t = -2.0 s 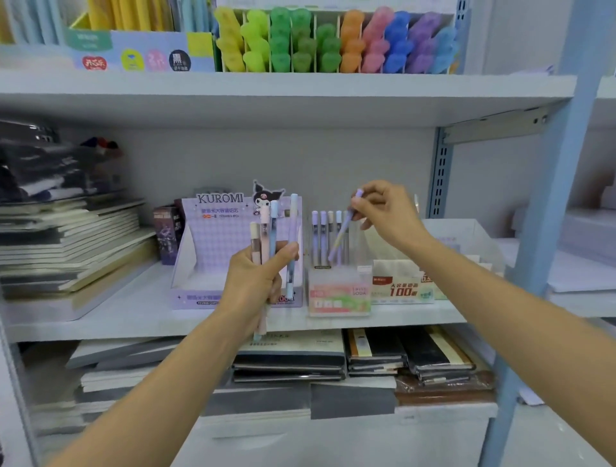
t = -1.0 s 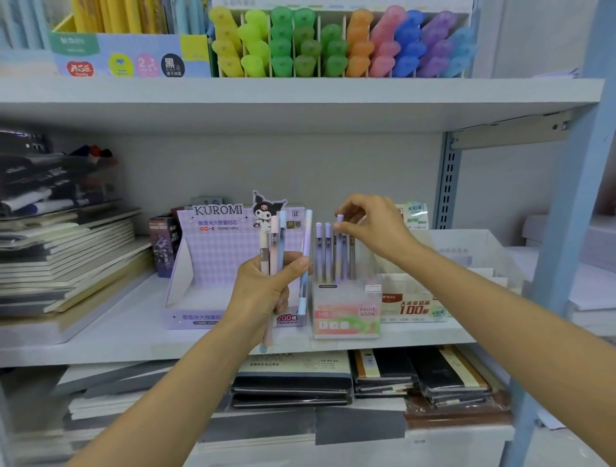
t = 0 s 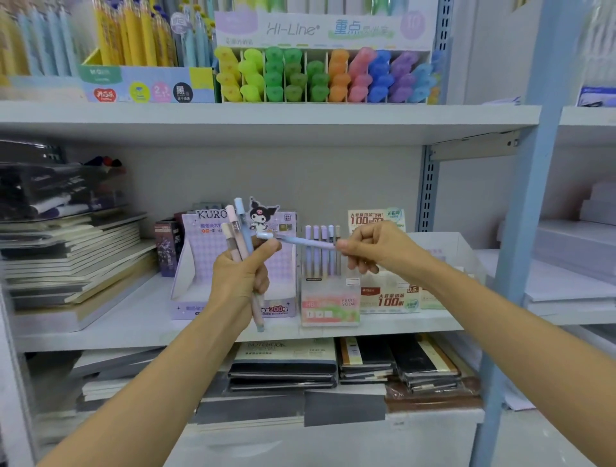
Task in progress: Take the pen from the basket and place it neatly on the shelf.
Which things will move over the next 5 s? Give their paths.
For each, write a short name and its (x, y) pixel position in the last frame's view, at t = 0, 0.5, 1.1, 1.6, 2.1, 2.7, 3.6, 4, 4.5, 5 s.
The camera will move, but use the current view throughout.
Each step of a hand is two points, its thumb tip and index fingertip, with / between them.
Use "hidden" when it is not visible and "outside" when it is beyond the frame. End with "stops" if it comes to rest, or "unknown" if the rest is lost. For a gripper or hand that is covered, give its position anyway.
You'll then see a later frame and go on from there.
blue-lilac gradient pen: (302, 241) (316, 256) (337, 238) (338, 246) (335, 253) stops
blue-lilac gradient pen: (245, 233) (281, 226) (291, 229) (298, 239) (296, 239) (315, 241) (346, 246) (339, 254) hidden hidden
light blue pen: hidden hidden hidden hidden hidden hidden (287, 283) (292, 282) (303, 284) (330, 226)
pink-green gradient pen: (239, 241) (274, 230) (284, 232) (291, 240) (288, 241) (294, 254) (288, 241) (289, 256) (299, 250) (274, 231)
dusty pink pen with cream cap: (242, 273) (268, 255) (279, 256) (282, 271) (277, 273) (286, 276) (274, 278) (275, 283) (282, 284) (253, 270)
left hand: (277, 241)/(275, 243) (305, 234)/(300, 233) (301, 235)/(304, 237) (308, 243)/(306, 252) (300, 244)/(309, 252) (308, 244)/(319, 251) (296, 243)/(311, 247) (298, 256)/(313, 256) (309, 252)/(323, 256) (273, 226)/(286, 233)
right hand: (336, 242)/(341, 256) (319, 214)/(312, 213) (349, 204)/(348, 204) (344, 217)/(343, 218) (337, 224)/(337, 222) (326, 205)/(323, 211) (345, 219)/(345, 222) (335, 228)/(338, 226) (305, 238)/(305, 244) (349, 196)/(347, 200)

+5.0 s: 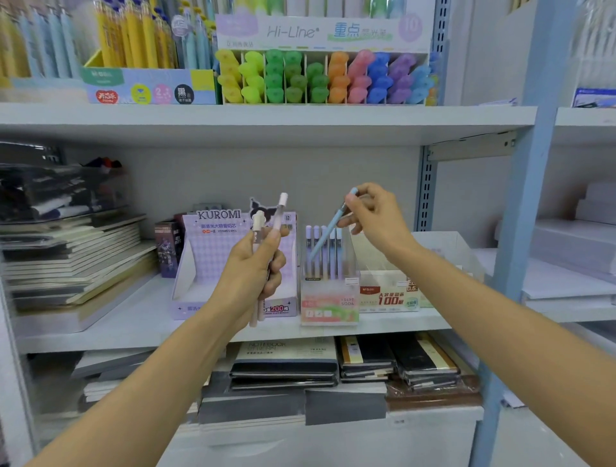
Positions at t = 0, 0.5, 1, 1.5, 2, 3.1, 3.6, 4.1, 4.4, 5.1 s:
light blue pen: (331, 225) (313, 249) (308, 253) (310, 248) stops
pink-green gradient pen: (275, 231) (277, 248) (278, 248) (299, 247) (337, 230) (316, 251) (317, 249) stops
dusty pink pen with cream cap: hidden hidden (254, 260) (276, 256) (278, 262) (280, 259) (297, 258) (338, 237) (327, 248) (326, 253)
dusty pink pen with cream cap: (255, 270) (252, 280) (246, 280) (263, 279) (262, 281) (269, 286) (283, 282) (277, 279) (287, 276) (296, 277)
left hand: (275, 226)/(287, 233) (279, 252)/(287, 245) (277, 249)/(279, 253) (292, 244)/(302, 257) (276, 252)/(290, 258) (282, 254)/(300, 256) (301, 250)/(318, 251) (284, 250)/(289, 262) (295, 252)/(307, 257) (305, 256)/(301, 254)
right hand: (349, 196)/(347, 200) (318, 227)/(316, 229) (311, 228)/(312, 226) (318, 210)/(310, 213) (356, 201)/(355, 203) (312, 226)/(320, 233) (303, 219)/(302, 218) (349, 208)/(347, 208) (329, 224)/(329, 224) (313, 223)/(307, 221)

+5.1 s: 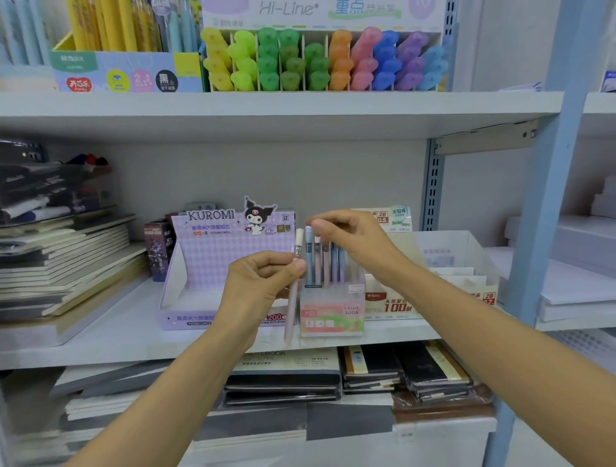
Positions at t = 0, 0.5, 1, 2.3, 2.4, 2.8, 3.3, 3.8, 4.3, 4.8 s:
dusty pink pen with cream cap: (294, 285) (352, 234) (337, 255) hidden hidden hidden hidden hidden hidden hidden
left hand: (304, 262)/(299, 258) (330, 314)/(326, 264) (334, 320)/(325, 267) outside outside outside outside outside outside outside
right hand: (312, 224)/(305, 222) (371, 202)/(365, 206) (335, 230)/(333, 225) outside outside outside outside outside outside outside

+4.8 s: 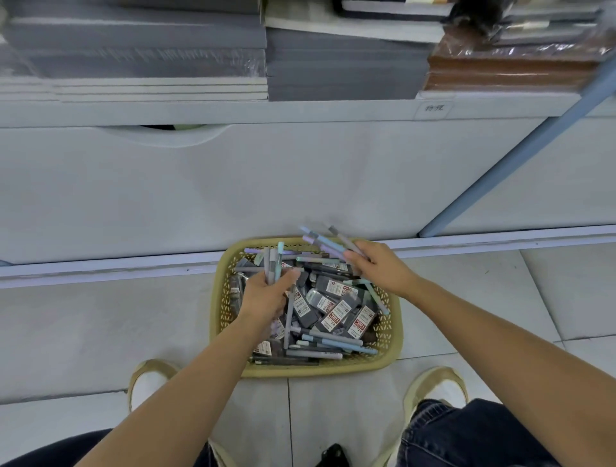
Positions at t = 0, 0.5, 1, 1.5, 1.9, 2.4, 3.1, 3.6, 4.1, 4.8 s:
grey pen: (348, 244) (292, 223) (290, 225) (302, 148) hidden hidden hidden hidden hidden hidden
light blue pen: (325, 242) (262, 249) (256, 231) (265, 223) hidden hidden hidden hidden hidden hidden
purple pen: (324, 248) (273, 269) (262, 264) (264, 261) outside hidden hidden hidden hidden hidden
mint green pen: (279, 264) (237, 223) (233, 191) (241, 177) hidden hidden hidden hidden hidden hidden
grey pen: (268, 267) (227, 231) (211, 200) (216, 182) hidden hidden hidden hidden hidden hidden
grey pen: (273, 269) (255, 246) (221, 203) (229, 185) hidden hidden hidden hidden hidden hidden
left hand: (297, 269)/(293, 280) (256, 222)/(269, 235) (258, 196)/(266, 219) (269, 180)/(285, 208) unknown
right hand: (344, 251)/(349, 265) (291, 247)/(285, 269) (277, 241)/(277, 228) (302, 143)/(294, 113) unknown

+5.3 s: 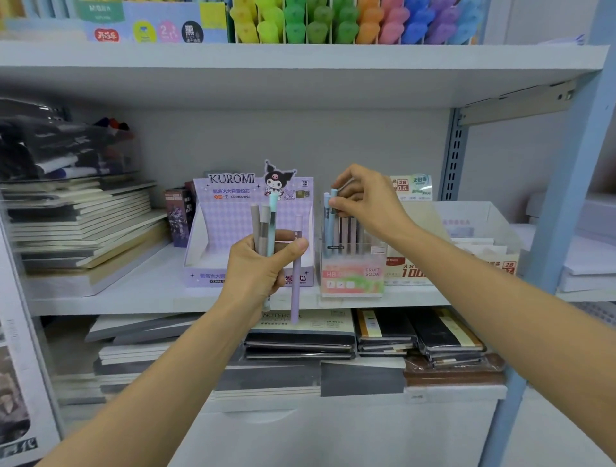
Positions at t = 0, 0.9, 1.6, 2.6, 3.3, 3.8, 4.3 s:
purple pen: (296, 275) (349, 207) (346, 219) hidden (342, 222) stops
mint green pen: (270, 243) (280, 243) (302, 250) (330, 256) (364, 218) (354, 221) (348, 224)
grey pen: (256, 236) (274, 247) (290, 258) (315, 255) (301, 260) (302, 254) (311, 255)
grey pen: (264, 245) (277, 263) (285, 270) (306, 274) (294, 269) (294, 268) (301, 268)
left hand: (302, 239)/(293, 240) (303, 232)/(304, 238) (302, 244)/(319, 240) (329, 244)/(347, 249) (304, 244)/(323, 248) (308, 247)/(324, 244) (316, 248)/(336, 254)
right hand: (330, 199)/(335, 190) (379, 166)/(371, 177) (344, 191)/(343, 189) (346, 197)/(338, 196) (378, 187)/(375, 183) (357, 192)/(360, 182) (349, 195)/(350, 187)

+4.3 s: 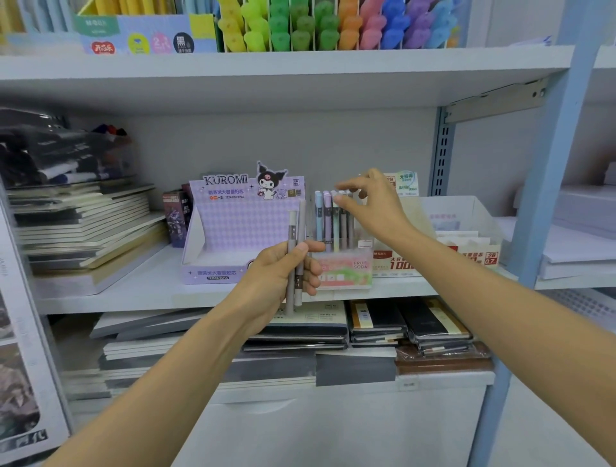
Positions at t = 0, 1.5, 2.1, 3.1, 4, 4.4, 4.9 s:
grey pen: (300, 250) (349, 195) (353, 217) hidden (344, 220) (344, 220) hidden
grey pen: (291, 263) (294, 242) (300, 246) (339, 210) (359, 214) (353, 223) hidden
left hand: (304, 244)/(324, 248) (305, 212)/(313, 222) (304, 233)/(306, 231) (324, 233)/(328, 223) (338, 287)/(344, 240) (333, 293)/(342, 256) outside
right hand: (336, 193)/(338, 186) (368, 161)/(361, 164) (359, 195)/(356, 193) (347, 188)/(340, 190) (359, 197)/(358, 183) (360, 203)/(357, 194) outside

